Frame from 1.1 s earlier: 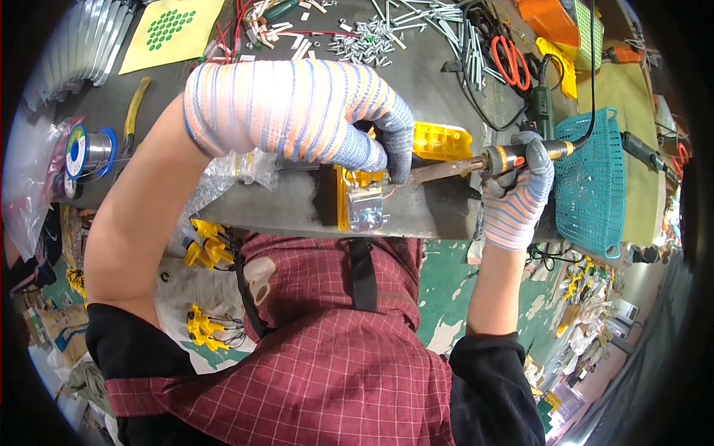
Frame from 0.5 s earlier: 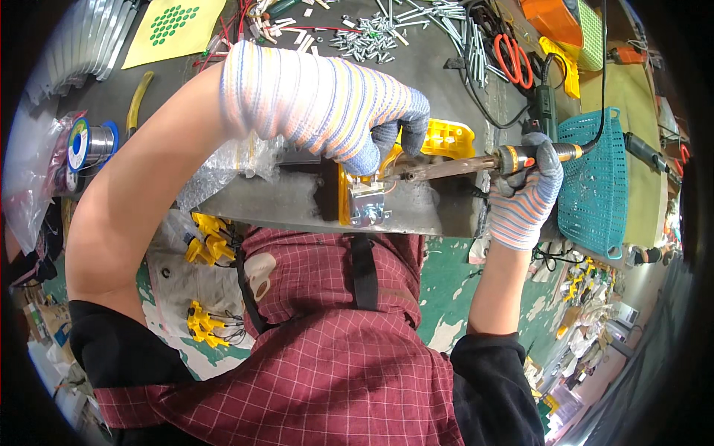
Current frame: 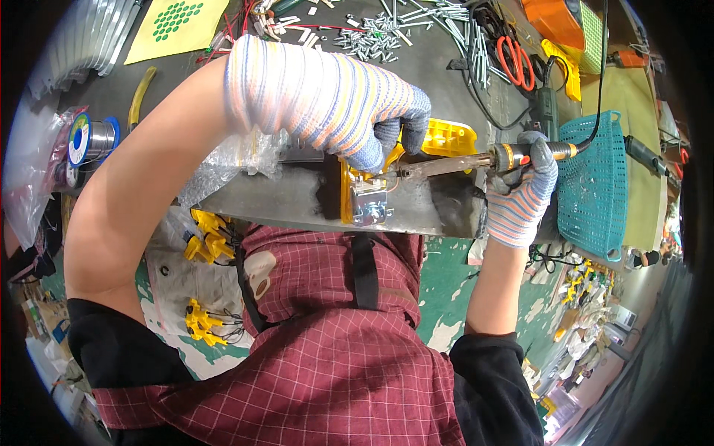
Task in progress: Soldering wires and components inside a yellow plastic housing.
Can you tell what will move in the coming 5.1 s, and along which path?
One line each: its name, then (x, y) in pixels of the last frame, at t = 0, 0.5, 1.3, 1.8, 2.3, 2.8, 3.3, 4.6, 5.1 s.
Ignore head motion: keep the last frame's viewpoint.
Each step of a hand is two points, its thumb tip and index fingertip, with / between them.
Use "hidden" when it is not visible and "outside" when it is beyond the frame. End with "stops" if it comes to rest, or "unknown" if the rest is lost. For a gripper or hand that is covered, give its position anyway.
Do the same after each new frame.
soldering iron with black and orange handle: (499, 157) (497, 153) outside outside hidden hidden hidden hidden outside
left hand: (375, 166)/(398, 145) (375, 168)/(401, 141) (378, 180)/(407, 144) (376, 190)/(404, 156) (377, 172)/(396, 153) (377, 173)/(397, 157) (373, 180)/(399, 150) (377, 231)/(369, 209) (379, 233)/(369, 208)
right hand: (543, 146)/(533, 139) (536, 141)/(527, 135) (598, 18)/(588, 7) outside (416, 214)/(420, 191) (376, 241)/(378, 219) (376, 239)/(378, 216) (382, 180)/(389, 166) (389, 165)/(399, 151)

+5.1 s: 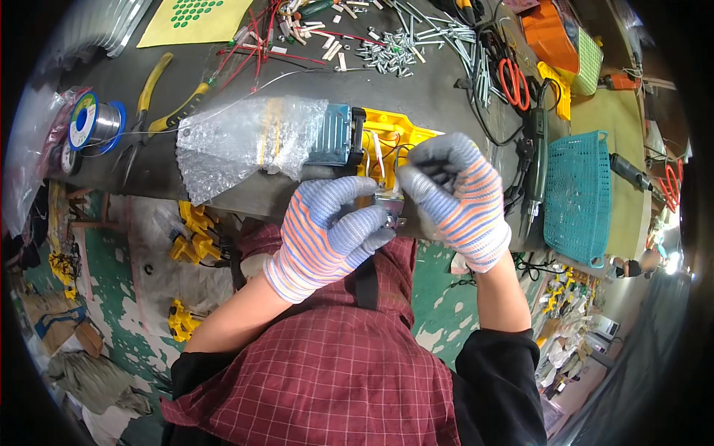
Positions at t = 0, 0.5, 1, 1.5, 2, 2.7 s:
right hand: (403, 173)/(413, 160) (371, 154)/(381, 143) (368, 146)/(381, 137) (385, 168)/(392, 159) (385, 178)/(395, 167) (408, 169)/(419, 145)

